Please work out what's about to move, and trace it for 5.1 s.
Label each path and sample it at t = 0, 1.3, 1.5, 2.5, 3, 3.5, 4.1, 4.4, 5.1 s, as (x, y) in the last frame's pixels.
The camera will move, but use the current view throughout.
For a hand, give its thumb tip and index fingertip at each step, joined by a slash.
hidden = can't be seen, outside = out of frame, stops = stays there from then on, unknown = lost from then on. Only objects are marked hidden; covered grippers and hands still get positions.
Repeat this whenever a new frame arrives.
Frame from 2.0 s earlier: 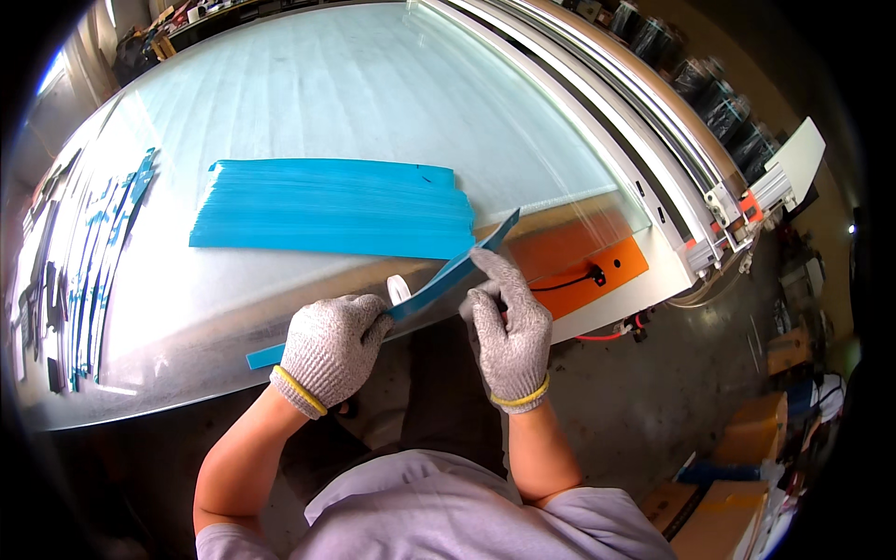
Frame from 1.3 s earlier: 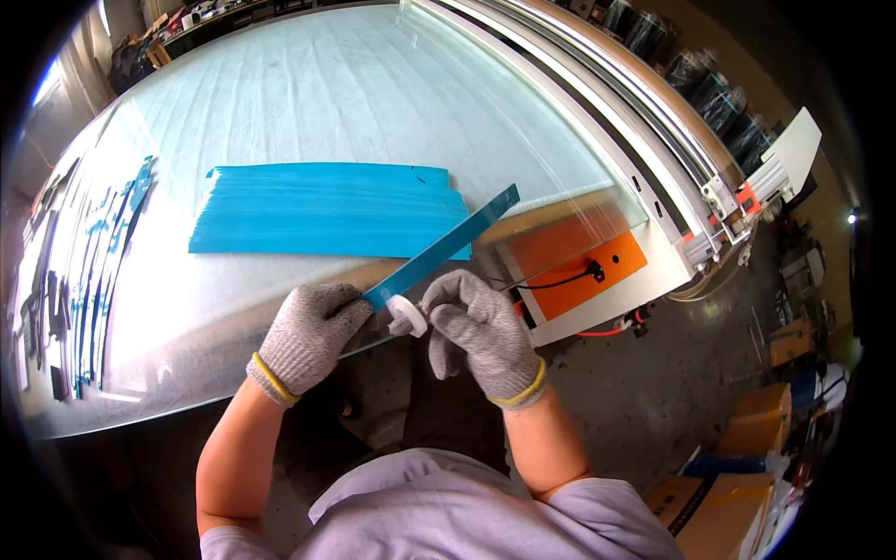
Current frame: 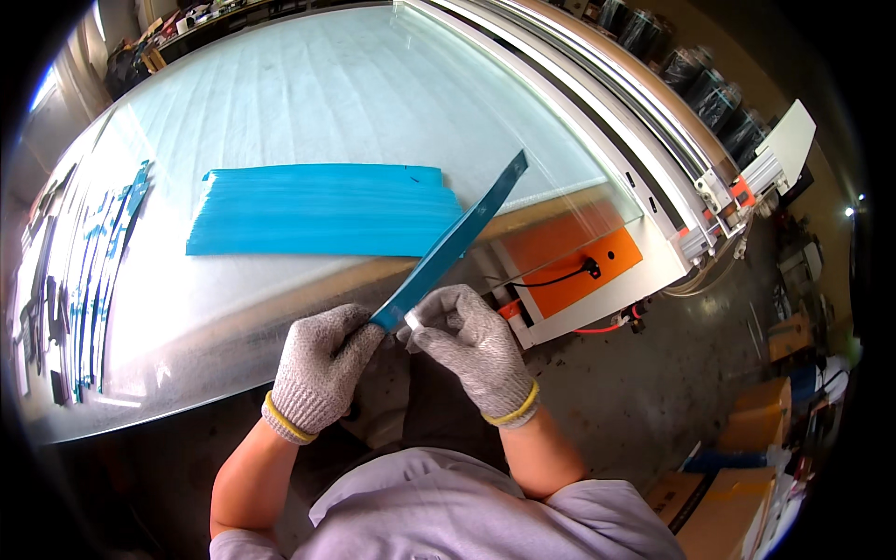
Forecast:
loose pile of taped blue strip bundles: (106, 262) (95, 261) (100, 253) (124, 208) (124, 210) (137, 175) stops
left hand: (375, 333)/(376, 335) (102, 311)/(74, 296) (117, 352)/(74, 325) (101, 277)/(84, 282) (104, 273)/(85, 277) (143, 232)/(128, 217) (100, 238)/(96, 245) (101, 253)/(97, 258) (95, 257)/(89, 257)
right hand: (414, 331)/(417, 313) (528, 217)/(540, 183) (540, 222)/(551, 192) (541, 226)/(552, 199) (538, 225)/(549, 198) (546, 232)/(555, 205) (548, 233)/(557, 208) (546, 232)/(555, 207) (542, 232)/(550, 204)

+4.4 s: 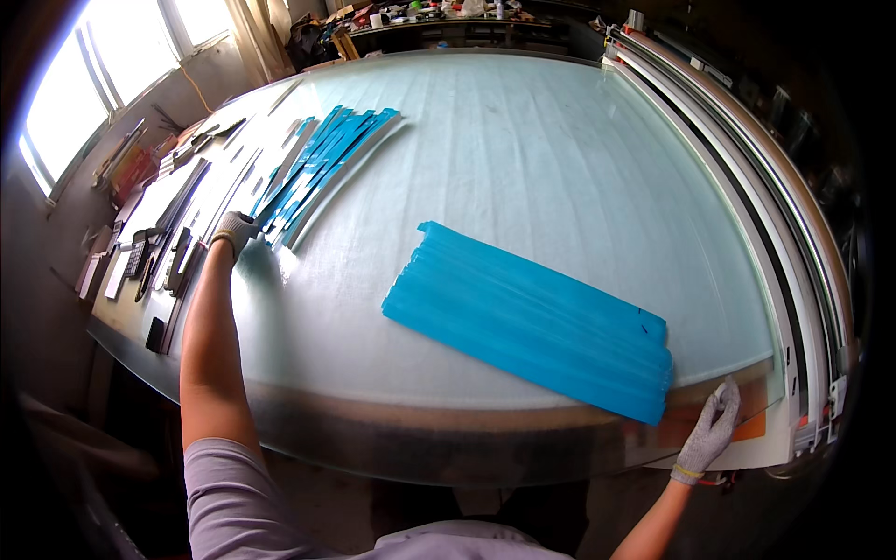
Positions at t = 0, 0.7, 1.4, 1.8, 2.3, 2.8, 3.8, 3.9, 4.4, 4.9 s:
wide stack of overlapping blue strips: (529, 318) (529, 318) (529, 318) (529, 318) (529, 318) (546, 333) (623, 410) stops
left hand: (261, 226)/(254, 228) (252, 226)/(244, 222) (246, 210)/(239, 216) (306, 216)/(306, 212) (371, 337)/(392, 292) (525, 449)/(554, 408) (534, 455)/(567, 428) (539, 457)/(559, 439) (543, 459)/(552, 452) (539, 458)/(552, 451)
right hand: (714, 400)/(730, 379) (711, 399)/(729, 377) (715, 399)/(731, 377) (713, 399)/(729, 377) (703, 387)/(729, 360) (604, 372)/(625, 318) (600, 482)/(611, 483) (598, 485)/(608, 486) (601, 478)/(602, 479) (629, 469)/(613, 478)

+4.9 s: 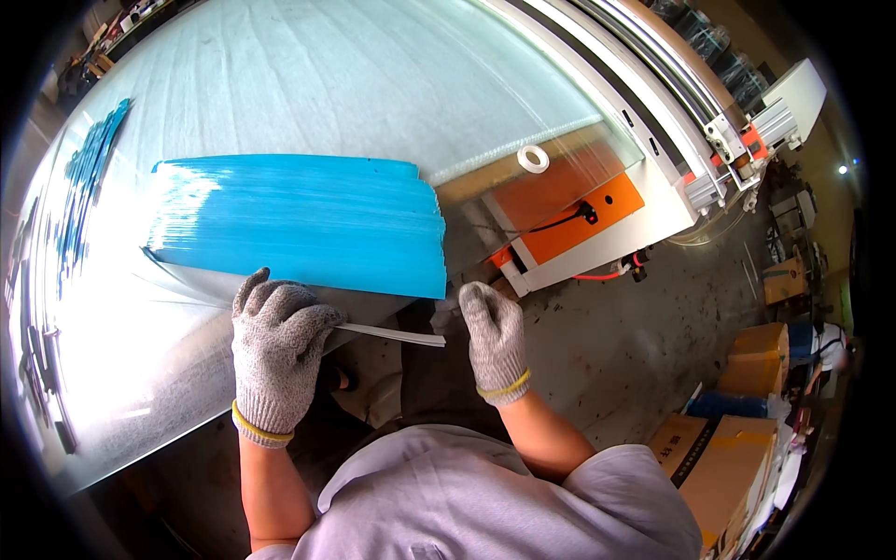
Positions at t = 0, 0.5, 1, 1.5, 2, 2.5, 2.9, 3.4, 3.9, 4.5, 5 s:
bundle of blue strips: (291, 319) (288, 314) (290, 308) (292, 314) (291, 315) (288, 306) (287, 321) (275, 313) (267, 315) (260, 333) (250, 365)
left hand: (324, 329)/(329, 315) (319, 327)/(324, 307) (326, 329)/(337, 283) (321, 330)/(329, 304) (328, 330)/(332, 318) (324, 327)/(326, 316) (316, 328)/(322, 313) (315, 316)/(327, 292) (319, 318)/(323, 300) (366, 403)/(365, 382) (213, 375)/(223, 318)
right hand: (453, 294)/(443, 313) (429, 327)/(444, 321) (439, 324)/(441, 321) (433, 314)/(430, 293) (424, 316)/(433, 315) (420, 327)/(429, 312) (432, 319)/(428, 297) (469, 286)/(460, 243) (380, 325)/(373, 293) (400, 369)/(396, 334) (431, 430)/(422, 401)

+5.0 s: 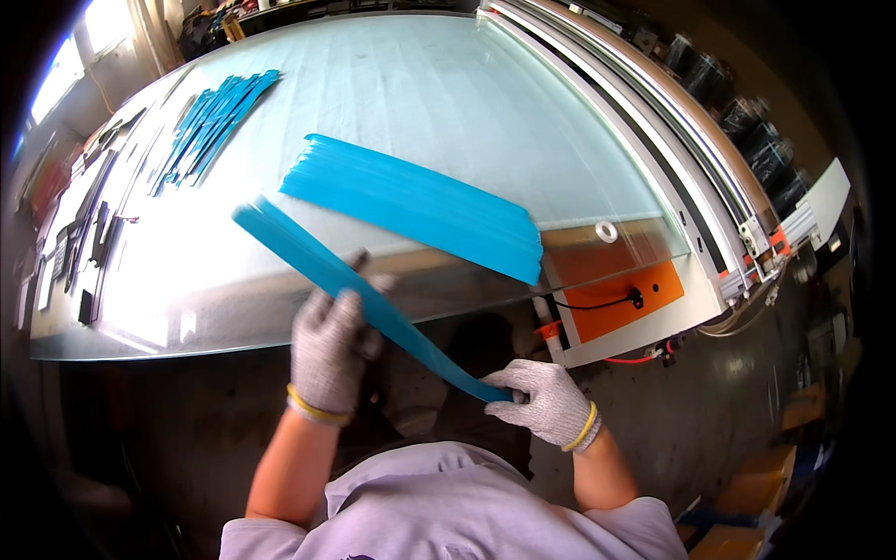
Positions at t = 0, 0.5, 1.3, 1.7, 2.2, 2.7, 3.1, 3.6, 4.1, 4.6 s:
bundle of blue strips: (370, 304) (408, 107) (403, 95) (433, 99) (424, 118) (328, 301) (400, 338) (364, 326) (388, 300) (408, 309)
left hand: (352, 289)/(362, 261) outside unknown
right hand: (487, 411)/(487, 386) (417, 284)/(422, 258) (421, 292)/(424, 262) (422, 289)/(425, 260) (421, 293)/(425, 268) (493, 369)/(490, 343) (506, 416)/(503, 395) (515, 383)/(514, 357) (492, 327)/(498, 293) (526, 320)/(545, 298)

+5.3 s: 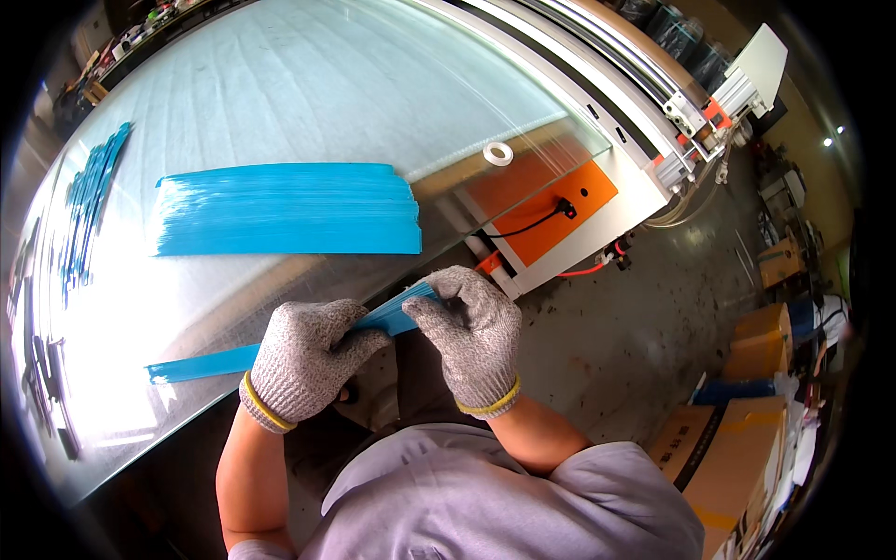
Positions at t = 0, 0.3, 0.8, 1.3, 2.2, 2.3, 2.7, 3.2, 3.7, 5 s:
bundle of blue strips: (297, 349) (297, 347) (297, 345) (299, 345) (300, 343) (300, 343) (304, 349) (306, 350) (300, 345) (173, 343)
left hand: (385, 338)/(363, 336) (382, 335)/(361, 335) (378, 329)/(358, 333) (380, 335)/(357, 338) (373, 332)/(355, 319) (372, 330)/(355, 319) (381, 339)/(364, 337) (389, 348)/(369, 338) (383, 334)/(366, 332) (79, 333)/(67, 294)
right hand: (404, 307)/(413, 288) (405, 302)/(413, 287) (410, 303)/(410, 274) (417, 298)/(415, 273) (419, 319)/(429, 313) (419, 322)/(431, 316) (437, 303)/(444, 289) (428, 308)/(432, 295) (428, 329)/(419, 285) (366, 347)/(357, 315)

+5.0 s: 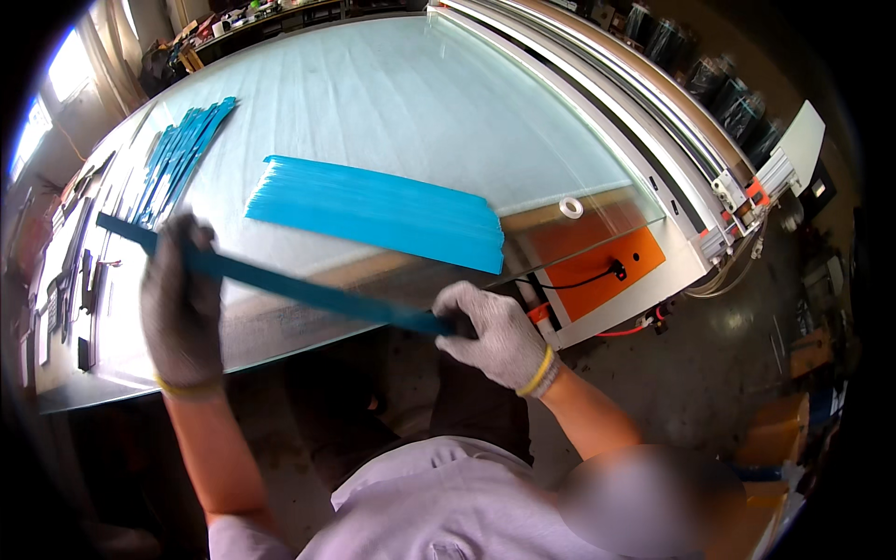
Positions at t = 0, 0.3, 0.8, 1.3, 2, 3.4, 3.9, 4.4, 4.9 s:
bundle of blue strips: (280, 284) (339, 115) (353, 112) (330, 111) (255, 189) (360, 305) (378, 321) (383, 321) (392, 309)
left hand: (184, 244)/(181, 209) outside unknown
right hand: (440, 339)/(442, 309) (393, 289)/(390, 259) (390, 286)/(395, 263) (390, 287)/(392, 266) (401, 290)/(407, 268) (466, 293)/(478, 244) (484, 329)/(504, 280) (480, 314)/(486, 289) (478, 296)/(502, 264)

